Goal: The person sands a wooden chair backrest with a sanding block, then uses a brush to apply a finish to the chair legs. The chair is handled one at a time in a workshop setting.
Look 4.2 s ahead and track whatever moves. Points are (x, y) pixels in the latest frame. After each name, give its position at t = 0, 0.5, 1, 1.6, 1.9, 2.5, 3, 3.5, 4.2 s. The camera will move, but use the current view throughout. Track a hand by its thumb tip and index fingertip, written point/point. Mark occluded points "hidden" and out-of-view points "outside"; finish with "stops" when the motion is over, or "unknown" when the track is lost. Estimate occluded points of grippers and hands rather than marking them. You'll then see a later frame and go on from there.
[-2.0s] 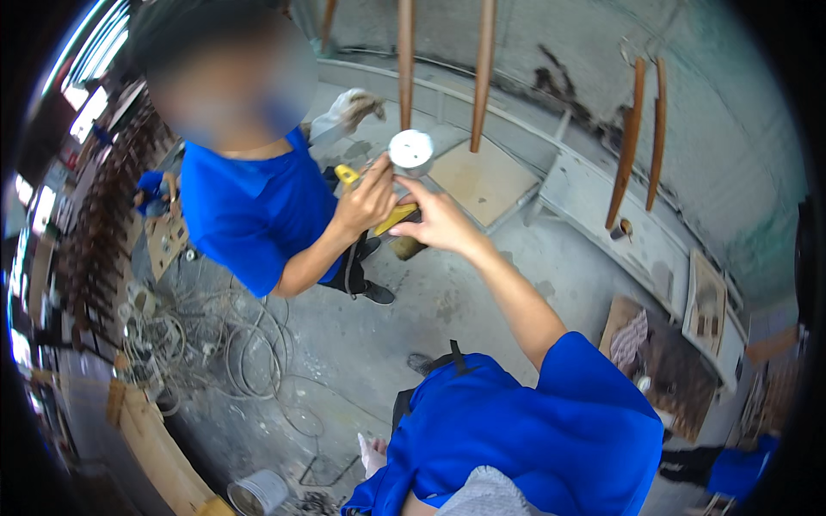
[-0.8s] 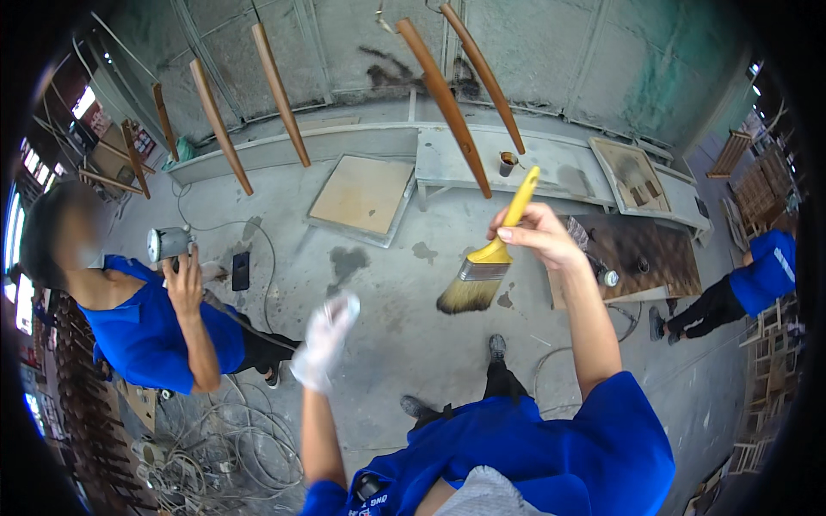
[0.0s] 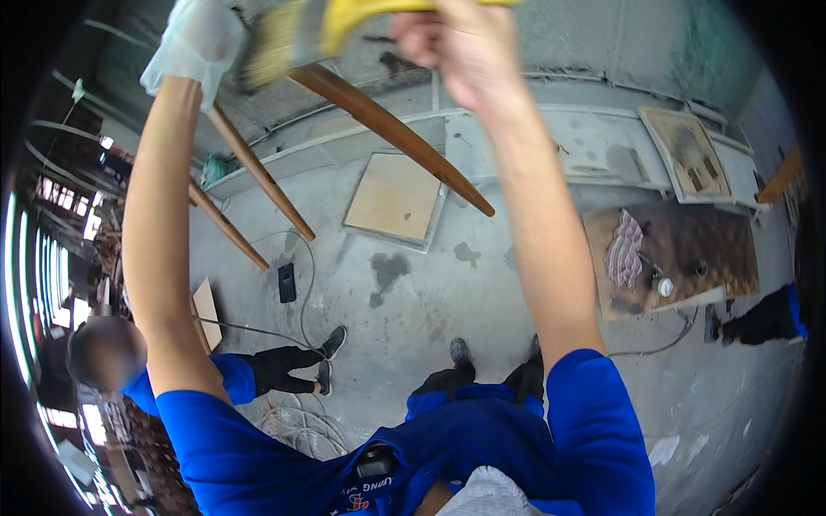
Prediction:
yellow-handled paintbrush: (342, 19) (542, 249) (553, 222) (563, 194) (393, 7) (542, 146) (691, 147) (571, 240) (604, 183)
brown wooden chair leg: (394, 132) (404, 116) (397, 135) (412, 149) (392, 145) (428, 203) (516, 162) (559, 152) (708, 188)
left hand: outside outside outside (205, 27)/(232, 19) (209, 23)/(238, 20) outside unknown
right hand: outside/(420, 10) (549, 226)/(551, 232) outside (563, 160)/(570, 163) outside (567, 164)/(563, 157) (711, 225)/(692, 183) (588, 235)/(583, 237) (622, 218)/(617, 211)

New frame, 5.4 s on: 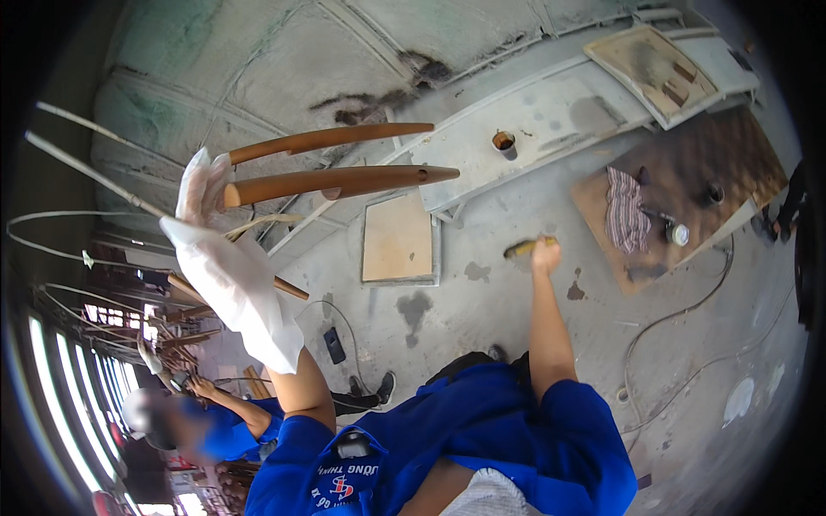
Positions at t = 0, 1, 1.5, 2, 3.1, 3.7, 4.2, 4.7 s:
yellow-handled paintbrush: (529, 246) (475, 332) (537, 373) (435, 175) (393, 119) (458, 314) (490, 283) (430, 290)
brown wooden chair leg: (342, 182) (259, 406) stops
brown wooden chair leg: (329, 137) (339, 147) (306, 196) (291, 235) (268, 219) (300, 210) (302, 239) (303, 255)
left hand: (177, 217)/(203, 160) (189, 165)/(200, 158) (161, 228)/(173, 214) (143, 266)/(163, 246) (168, 225)/(184, 219) (186, 247)/(194, 213) (212, 294)/(208, 259) (221, 300)/(211, 267)
right hand: (541, 230)/(540, 234) (494, 334)/(491, 331) (509, 385)/(525, 374) (453, 251)/(442, 232) (389, 171)/(395, 159) (468, 316)/(475, 305) (527, 327)/(501, 330) (458, 288)/(451, 293)

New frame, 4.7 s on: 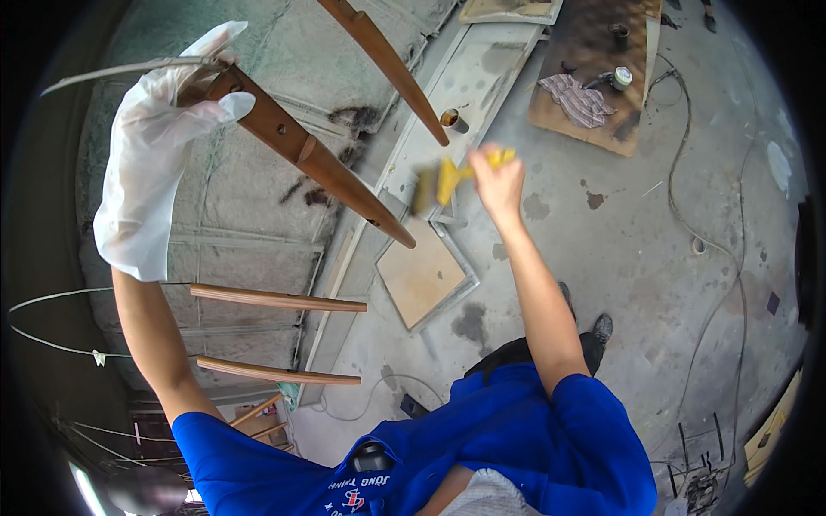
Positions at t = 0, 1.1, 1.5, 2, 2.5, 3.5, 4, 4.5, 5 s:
yellow-handled paintbrush: (454, 177) (472, 94) (461, 190) (357, 22) (470, 141) (601, 113) (603, 76) outside (482, 161)
brown wooden chair leg: (387, 62) (396, 42) (421, 32) (432, 57) (437, 6) (415, 28) (371, 15) (370, 19) (364, 11)
brown wooden chair leg: (312, 156) (340, 48) stops
left hand: (236, 105)/(231, 74) outside outside outside outside outside outside outside outside
right hand: (475, 152)/(474, 167) (540, 86)/(530, 103) (468, 210)/(471, 205) (377, 116)/(366, 95) (432, 172)/(439, 168) (631, 108)/(628, 118) (628, 61)/(628, 70) outside (488, 176)/(486, 170)

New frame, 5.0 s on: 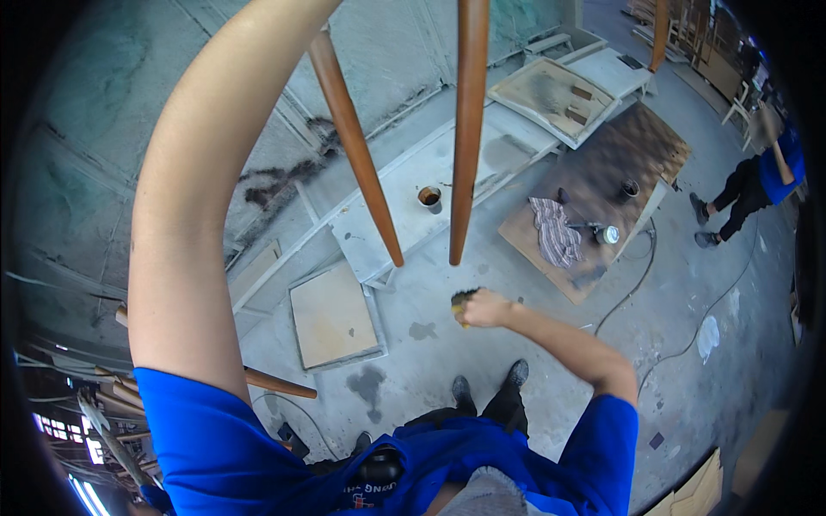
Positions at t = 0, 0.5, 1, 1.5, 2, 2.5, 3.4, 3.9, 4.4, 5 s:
yellow-handled paintbrush: (462, 307) (528, 399) (563, 462) (492, 460) (397, 408) (363, 366) (236, 144) (456, 428) (299, 93) (480, 425)
brown wooden chair leg: (469, 123) (404, 315) stops
brown wooden chair leg: (357, 151) (357, 151) (357, 191) (311, 221) (347, 257) (370, 232) (342, 229) (344, 226) (378, 201) (382, 203)
left hand: outside outside (363, 57)/(373, 46) (278, 91)/(283, 83) (254, 119)/(260, 114) (263, 120)/(270, 119) (245, 105)/(257, 97) (241, 104)/(256, 94) (257, 101)/(269, 79) (242, 119)/(260, 101)
right hand: (461, 326)/(462, 317) (556, 423)/(552, 410) (588, 494)/(597, 475) outside/(532, 509) (431, 427)/(411, 423) (218, 157)/(199, 132) (353, 102)/(328, 129) (472, 417)/(470, 419) (375, 149)/(360, 131) (488, 421)/(489, 414)

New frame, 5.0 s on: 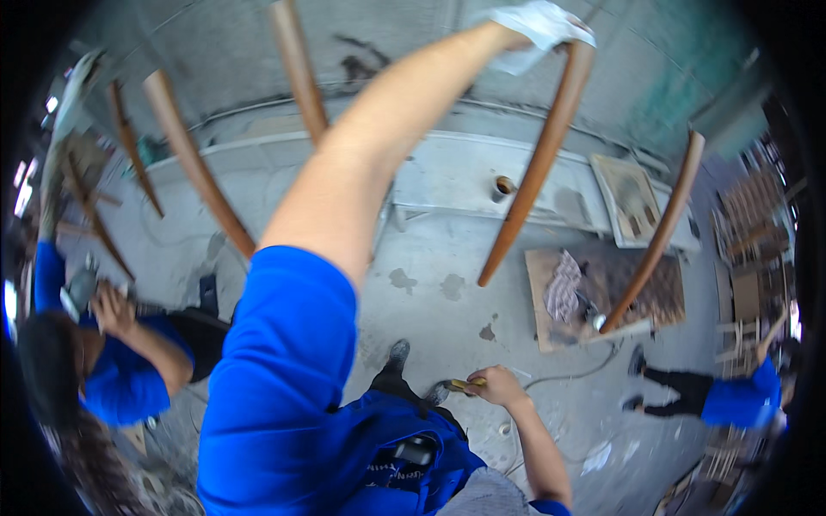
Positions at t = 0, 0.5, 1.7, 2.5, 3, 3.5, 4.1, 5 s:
yellow-handled paintbrush: (462, 386) (496, 403) (411, 380) (371, 39) (375, 420) (393, 113) (395, 407) (324, 340)
brown wooden chair leg: (542, 161) (574, 203) stops
brown wooden chair leg: (302, 77) (302, 77) (349, 205) (341, 264) (281, 266) (289, 245) (341, 358) (341, 358)
brown wooden chair leg: (196, 168) (196, 168) (196, 168) (196, 168) (196, 168) (196, 168) (196, 168) (251, 198)
left hand: (585, 38)/(590, 41) outside (302, 26)/outside (304, 51)/(343, 37) (329, 23)/(354, 31) (350, 39)/(364, 37) outside/(267, 1) (233, 32)/(263, 30)
right hand: (473, 386)/(475, 380) (502, 409)/(506, 395) (417, 386)/(422, 379) (457, 143)/(454, 99) (403, 428)/(392, 423) (435, 237)/(432, 221) (404, 418)/(405, 408) (345, 348)/(331, 338)

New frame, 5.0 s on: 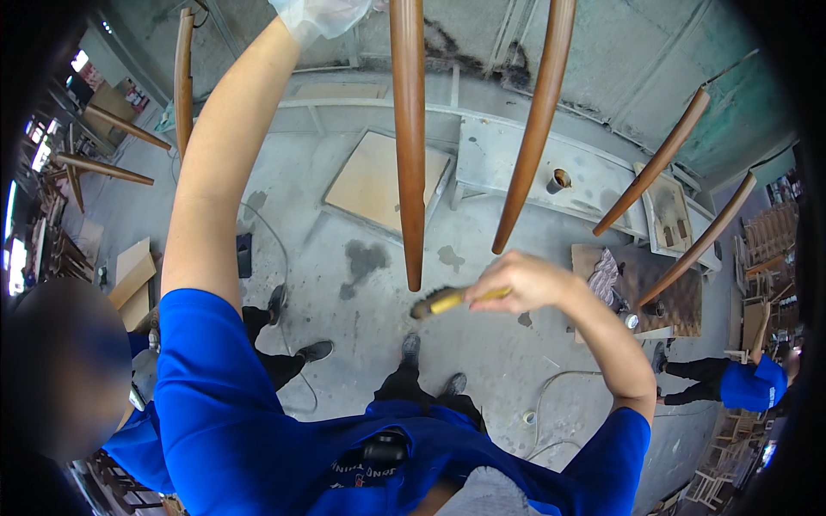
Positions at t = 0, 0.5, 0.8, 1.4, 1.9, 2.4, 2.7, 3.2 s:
yellow-handled paintbrush: (452, 301) outside (433, 449) outside (520, 170) (510, 165) (639, 279) (492, 263)
brown wooden chair leg: (409, 139) (356, 230) (402, 289) (545, 248) (540, 141) (522, 162) (574, 236) (653, 299)
left hand: outside (356, 22)/(388, 1) (339, 17)/(385, 11) (369, 73)/(401, 39) (472, 23)/(474, 10) (415, 4)/outside (497, 54)/(498, 30) (719, 233)/(699, 108)
right hand: (473, 310)/(460, 298) (406, 75)/(412, 50) (451, 479)/(449, 470) outside (562, 215)/(545, 202) (508, 169)/(501, 161) (618, 299)/(620, 275) (507, 266)/(499, 267)

